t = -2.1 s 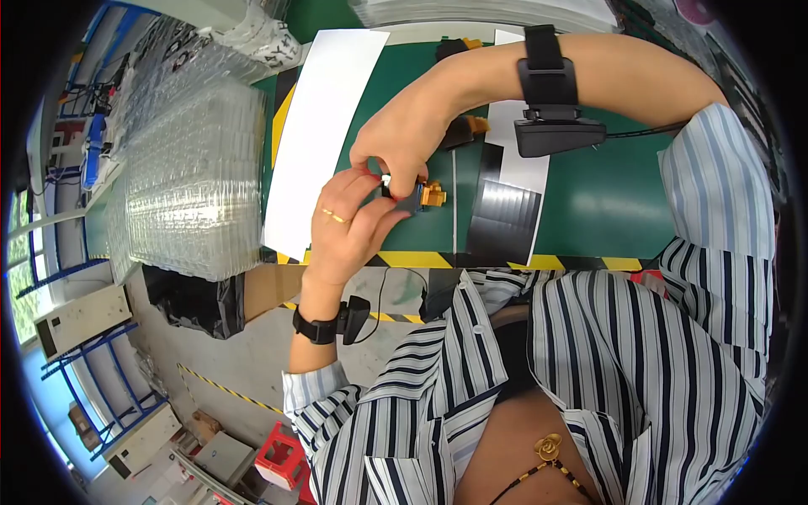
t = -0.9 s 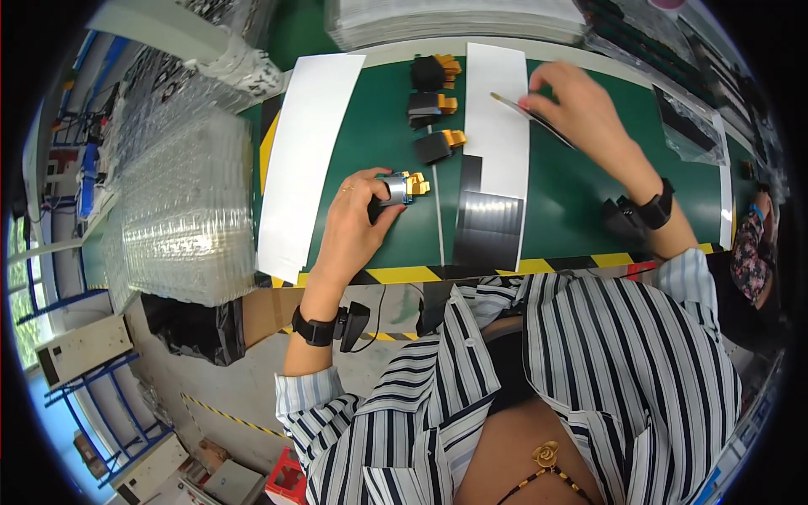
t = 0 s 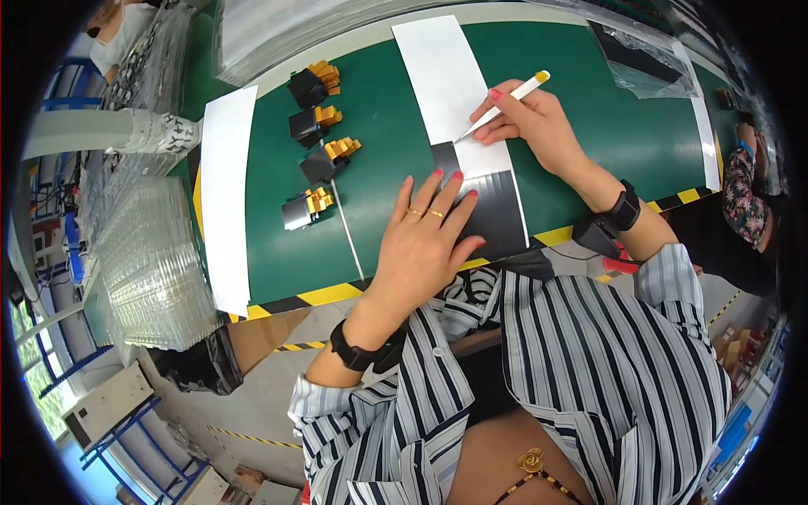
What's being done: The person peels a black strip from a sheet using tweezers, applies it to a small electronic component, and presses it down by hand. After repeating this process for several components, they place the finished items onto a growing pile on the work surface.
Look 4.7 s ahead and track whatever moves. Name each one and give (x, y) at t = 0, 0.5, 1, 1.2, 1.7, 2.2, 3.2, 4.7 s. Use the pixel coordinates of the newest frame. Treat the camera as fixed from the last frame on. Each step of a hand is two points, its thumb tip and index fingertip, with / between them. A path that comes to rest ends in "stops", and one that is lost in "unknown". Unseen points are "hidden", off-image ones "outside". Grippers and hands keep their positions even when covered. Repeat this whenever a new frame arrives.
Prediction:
metal tweezers with yellow end: (502, 105) (507, 103) (507, 108) (505, 103) (509, 101) (510, 97) (532, 87) (530, 74)
black component with gold ribbon: hidden hidden hidden hidden hidden (293, 216) (445, 102) (452, 110)
black adhesive strip: hidden hidden (456, 153) (456, 150) (464, 144) (468, 135) (467, 128) (468, 114)
right hand: (499, 92)/(488, 104) (503, 90)/(490, 103) (505, 91)/(490, 103) (508, 84)/(491, 95) (513, 80)/(494, 89) (523, 74)/(502, 81) (539, 81)/(541, 69) (537, 69)/(536, 61)

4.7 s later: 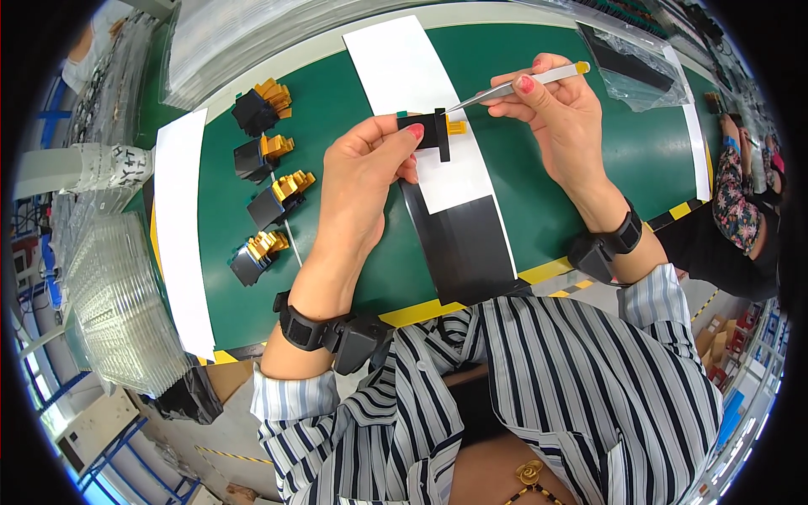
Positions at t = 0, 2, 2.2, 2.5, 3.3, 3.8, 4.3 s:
metal tweezers with yellow end: (519, 86) (512, 87) (512, 87) (517, 74) (499, 99) (517, 87) (511, 119)
black adhesive strip: (443, 135) (442, 136) (442, 136) (442, 137) (417, 110) (414, 104) (432, 118)
left hand: (419, 129)/(420, 134) (415, 131)/(415, 138) (417, 131)/(417, 138) (416, 135)/(414, 140) (410, 131)/(404, 133) (415, 129)/(405, 129) (437, 140)/(425, 137)
right hand: (527, 79)/(526, 70) (523, 77)/(522, 74) (522, 78)/(522, 73) (524, 71)/(524, 66) (458, 107)/(452, 111) (475, 100)/(472, 88) (463, 125)/(459, 116)

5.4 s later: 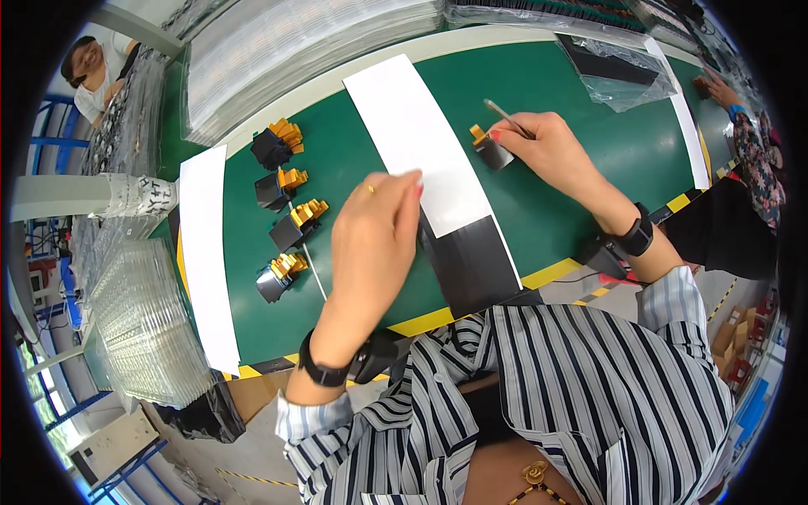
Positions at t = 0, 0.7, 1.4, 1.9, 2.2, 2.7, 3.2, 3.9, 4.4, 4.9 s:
metal tweezers with yellow end: (509, 121) (459, 159) (471, 152) (474, 150) (470, 155) (491, 113) (510, 129) (503, 117) (502, 111) (502, 109)
black component with gold ribbon: (492, 150) hidden hidden hidden hidden (505, 161) stops
black component with gold ribbon: hidden hidden hidden hidden (330, 325) (348, 199) (396, 148) (406, 156) (416, 161) (420, 162)
black adhesive strip: hidden (406, 215) (425, 210) (424, 205) (421, 209) (429, 172) (433, 184) (436, 169) stops
left hand: (420, 199)/(414, 178) (418, 268)/(411, 238) (268, 289)/(251, 283) (304, 324)/(275, 322) (345, 330)/(311, 319) (360, 203)/(358, 177) (386, 154)/(386, 135) (396, 159)/(397, 140) (409, 162)/(410, 146) (412, 162)/(413, 146)
right hand: (502, 134)/(502, 141) (458, 137)/(444, 159) (477, 120)/(456, 137) (480, 124)/(458, 136) (474, 127)/(455, 141) (504, 90)/(482, 83) (511, 122)/(514, 110) (515, 105)/(513, 98) (507, 99)/(504, 96) (505, 98)/(503, 93)

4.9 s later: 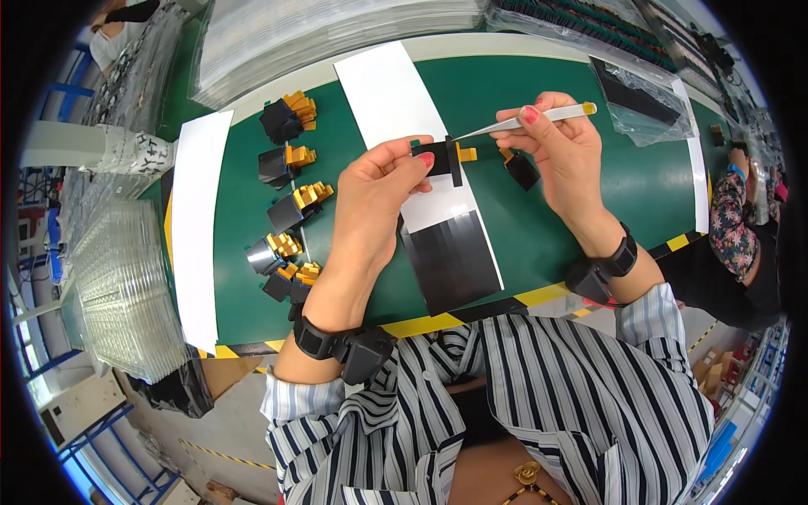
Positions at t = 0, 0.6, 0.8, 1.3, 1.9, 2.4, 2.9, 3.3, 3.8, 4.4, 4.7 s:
metal tweezers with yellow end: (528, 120) (544, 183) (533, 167) (534, 162) (517, 168) (539, 162) (551, 153) (472, 150) (465, 157) stops
black component with gold ribbon: (436, 158) (436, 144) (450, 149) (468, 156) (464, 171) (528, 167) hidden hidden hidden hidden hidden
black adhesive strip: (454, 162) (440, 132) (450, 136) (466, 147) (466, 161) hidden hidden hidden hidden hidden hidden
left hand: (429, 157)/(431, 140) (427, 154)/(423, 150) (444, 162)/(436, 158) (437, 167)/(429, 157) (450, 171)/(450, 164) (429, 159)/(427, 132) (423, 286)/(417, 258) (423, 293)/(420, 261) (423, 295)/(421, 265) (334, 287)/(308, 281) (339, 265)/(321, 255)
right hand: (532, 110)/(531, 105) (517, 163)/(508, 146) (490, 153)/(482, 138) (492, 157)/(488, 150) (483, 165)/(482, 160) (537, 172)/(540, 155) (538, 140)/(521, 138) (475, 136)/(461, 143) (469, 135)/(453, 141) stops

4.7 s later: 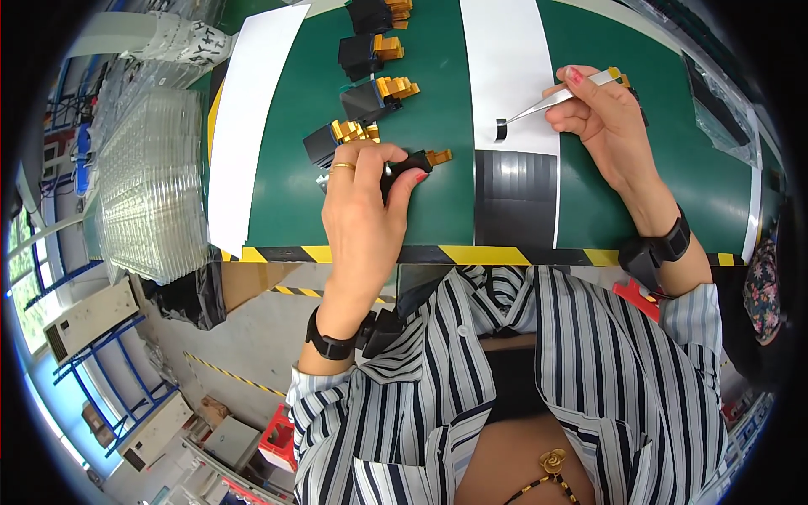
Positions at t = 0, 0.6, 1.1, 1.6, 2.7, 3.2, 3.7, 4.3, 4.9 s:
metal tweezers with yellow end: (564, 95) (583, 89) (642, 93) (632, 74) (629, 68) (627, 72) (625, 67) (639, 70) (629, 69)
black component with gold ribbon: hidden (393, 150) (515, 48) (532, 66) (536, 75) (534, 75) (535, 78) (537, 82) (535, 73)
black adhesive strip: (501, 129) (523, 134) (580, 105) (571, 68) (571, 80) (570, 81) (569, 83) (579, 75) (572, 81)
left hand: (410, 172)/(393, 156) (396, 148)/(389, 120) (503, 41)/(500, 29) (521, 62)/(517, 46) (529, 70)/(525, 58) (526, 68)/(522, 56) unknown
right hand: (582, 74)/(555, 75) (605, 66)/(588, 59) (673, 85)/(662, 75) (656, 66)/(649, 61) (650, 61)/(647, 64) (647, 62)/(643, 66) (644, 59)/(643, 63) (658, 65)/(653, 63) (652, 62)/(645, 63)

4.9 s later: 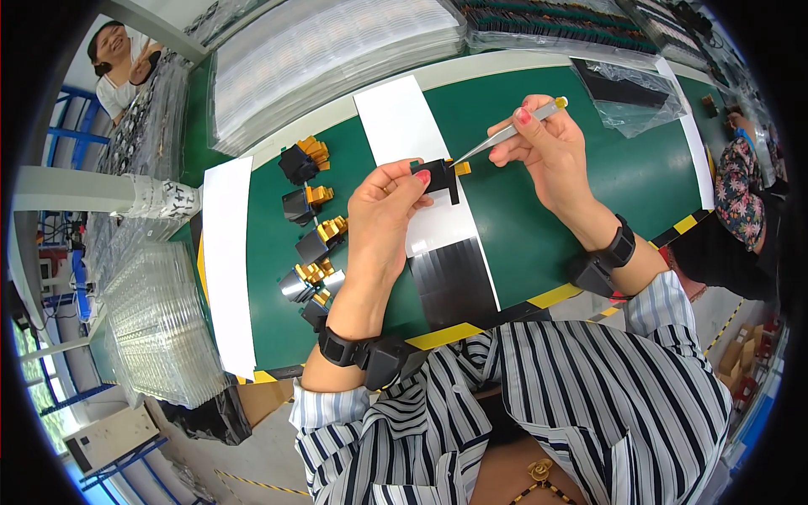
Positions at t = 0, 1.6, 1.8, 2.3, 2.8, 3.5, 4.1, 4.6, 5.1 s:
metal tweezers with yellow end: (509, 130) (510, 129) (515, 120) (515, 159) (511, 159) (550, 142) (533, 131) (544, 141) (501, 185)
black component with gold ribbon: (433, 175) hidden (448, 185) (442, 162) (456, 167) (532, 150) (530, 138) stops
black adhesive strip: (452, 183) (457, 183) (464, 187) (441, 150) (455, 158) hidden hidden hidden hidden
right hand: (526, 111)/(522, 114) (524, 110)/(522, 113) (531, 105)/(524, 101) (479, 162)/(474, 152) (477, 166)/(477, 158) (537, 148)/(540, 136) (535, 148)/(545, 131) (542, 154)/(553, 140) (490, 180)/(485, 190)

